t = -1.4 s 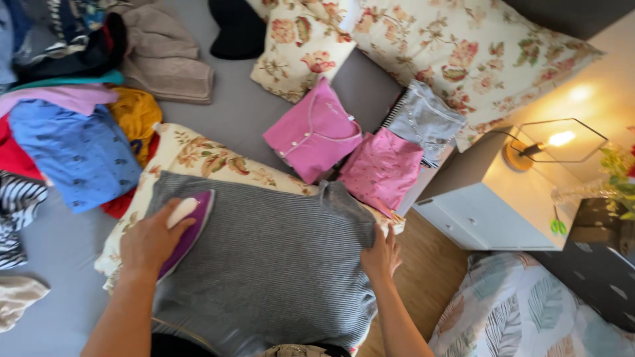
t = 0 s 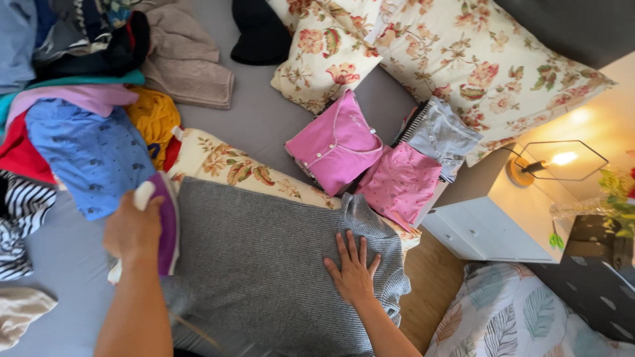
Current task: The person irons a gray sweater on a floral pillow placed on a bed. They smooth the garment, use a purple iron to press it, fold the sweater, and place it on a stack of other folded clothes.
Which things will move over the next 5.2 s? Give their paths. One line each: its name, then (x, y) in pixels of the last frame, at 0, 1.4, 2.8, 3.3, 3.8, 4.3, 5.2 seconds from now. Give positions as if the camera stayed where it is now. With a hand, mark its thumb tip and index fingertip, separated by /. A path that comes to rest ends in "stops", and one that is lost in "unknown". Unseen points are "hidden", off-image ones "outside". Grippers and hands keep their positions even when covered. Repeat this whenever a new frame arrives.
purple and white iron: (154, 226) (247, 187) (250, 228) (247, 229) (247, 229) (253, 223) (296, 209)
gray ribbed sweater: (283, 270) (293, 267) (284, 285) (282, 283) (286, 284) (283, 284) (283, 279)
left hand: (156, 196)/(134, 194) (287, 197)/(283, 193) (254, 216)/(249, 189) (324, 234)/(314, 230) (325, 232)/(331, 229) (256, 219)/(248, 191) (317, 205)/(312, 185)
right hand: (326, 261)/(340, 235) (396, 255)/(405, 250) (347, 237)/(344, 229) (343, 229)/(341, 223) (348, 235)/(361, 245) (326, 247)/(327, 229) (367, 265)/(372, 267)

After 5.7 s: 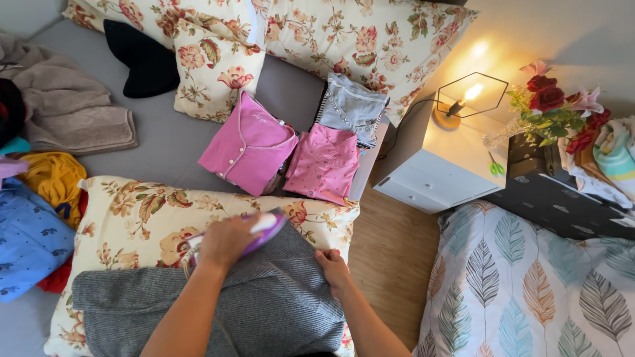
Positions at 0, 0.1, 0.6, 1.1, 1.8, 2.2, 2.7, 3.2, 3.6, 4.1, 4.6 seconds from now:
purple and white iron: (236, 238) (218, 229) (210, 231) (166, 246) (208, 248) (206, 225) (155, 231) (6, 353) outside outside outside
gray ribbed sweater: (228, 302) (228, 302) (229, 298) (224, 301) (223, 301) (223, 298) (230, 298) (226, 293) (229, 292) (227, 301) (229, 262)
left hand: (263, 231)/(255, 212) (249, 220)/(241, 200) (241, 219)/(233, 204) (180, 235)/(166, 217) (234, 256)/(240, 233) (237, 227)/(233, 205) (184, 219)/(180, 202) (38, 324)/(23, 305) (95, 340)/(91, 342) (102, 287)/(92, 304) (44, 269)/(51, 248)
right hand: (317, 252)/(316, 255) (318, 251)/(315, 255) (317, 254)/(316, 256) (275, 217)/(269, 210) (278, 208)/(286, 203) (300, 243)/(307, 244) (307, 241)/(314, 242) (302, 238)/(317, 230) (321, 268)/(330, 263) (355, 252)/(351, 250) (386, 195)/(377, 192)

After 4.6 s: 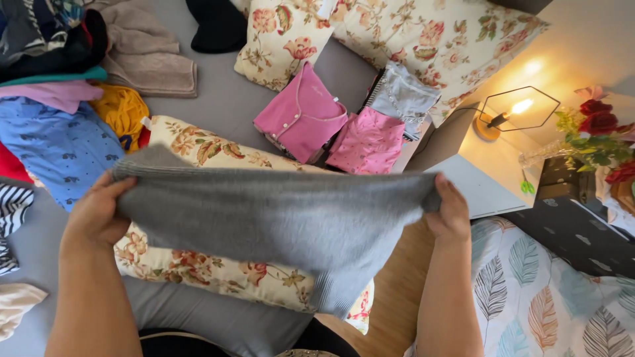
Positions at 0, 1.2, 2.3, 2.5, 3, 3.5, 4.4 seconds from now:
purple and white iron: (84, 298) (84, 298) (84, 298) (84, 298) (84, 298) (88, 290) (203, 212)
gray ribbed sweater: (283, 213) (277, 208) (264, 211) (268, 212) (276, 205) stops
left hand: (129, 181)/(135, 165) (171, 244)/(152, 236) (325, 192)/(333, 214) (338, 231)/(335, 231) (199, 231)/(194, 219) (89, 293)/(55, 280) (212, 195)/(198, 181)
right hand: (442, 179)/(432, 176) (397, 248)/(412, 244) (367, 223)/(368, 212) (373, 241)/(367, 235) (309, 237)/(315, 214) (270, 254)/(276, 226) (319, 251)/(329, 225)

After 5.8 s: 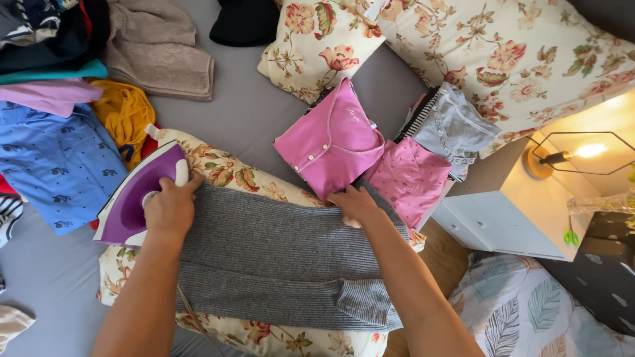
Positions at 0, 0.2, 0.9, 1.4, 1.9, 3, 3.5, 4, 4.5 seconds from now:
purple and white iron: (142, 198) (141, 197) (128, 205) (101, 265) (223, 267) (193, 273) (295, 264) (271, 279) (246, 295)
gray ribbed sweater: (286, 253) (285, 256) (282, 269) (286, 278) (319, 286) (310, 271) (306, 290) (300, 281) (292, 279)
left hand: (191, 196)/(200, 179) (189, 190)/(192, 186) (167, 220)/(165, 204) (146, 267)/(153, 251) (224, 254)/(213, 206) (196, 244)/(175, 222) (309, 257)/(306, 224) (295, 256)/(287, 223) (258, 269)/(246, 239)
right hand: (348, 213)/(331, 205) (360, 201)/(353, 199) (401, 249)/(388, 236) (408, 301)/(388, 295) (400, 324)/(387, 312) (415, 254)/(416, 239) (399, 280)/(406, 261) (389, 307)/(381, 297) (390, 267)/(412, 236)

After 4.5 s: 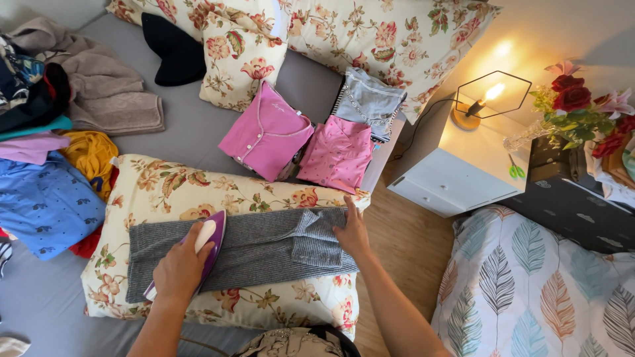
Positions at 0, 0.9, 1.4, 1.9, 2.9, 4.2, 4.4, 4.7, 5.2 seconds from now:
purple and white iron: (193, 255) (280, 230) (189, 252) (95, 315) (87, 336) stops
gray ribbed sweater: (246, 250) (246, 250) (246, 250) (246, 250) (246, 250) (244, 251) (245, 251) (279, 247) (284, 246)
left hand: (211, 244)/(198, 224) (302, 228)/(303, 206) (202, 232)/(194, 215) (89, 297)/(59, 298) (166, 243)/(145, 248) (155, 243)/(138, 259) (158, 250)/(148, 246) (226, 255)/(221, 229) (211, 266)/(210, 255)
right hand: (337, 230)/(346, 197) (325, 253)/(331, 230) (306, 258)/(311, 233) (242, 265)/(237, 247) (170, 283)/(155, 262) (194, 293)/(197, 265) (192, 276)/(192, 260) (287, 222)/(259, 228) (259, 239)/(265, 227)

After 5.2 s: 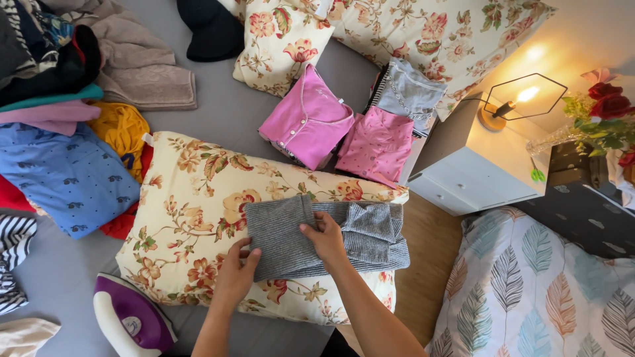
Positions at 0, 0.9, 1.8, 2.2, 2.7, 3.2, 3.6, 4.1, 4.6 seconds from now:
purple and white iron: (131, 317) (131, 317) (125, 300) (228, 250) (249, 266) (254, 247) (315, 243) (299, 246) (224, 240)
gray ribbed sweater: (325, 236) (308, 232) (319, 238) stops
left hand: (256, 252)/(251, 241) (235, 234)/(225, 228) (122, 299)/(78, 283) (251, 245)/(250, 223) (257, 246)/(249, 221) (258, 230)/(247, 209) (321, 234)/(316, 209) (304, 237)/(295, 210) (219, 223)/(209, 205)
right hand: (303, 228)/(308, 216) (263, 254)/(266, 222) (287, 258)/(289, 230) (295, 265)/(296, 235) (298, 269)/(302, 236) (298, 270)/(301, 236) (357, 243)/(356, 222) (353, 245)/(353, 221) (298, 273)/(301, 239)

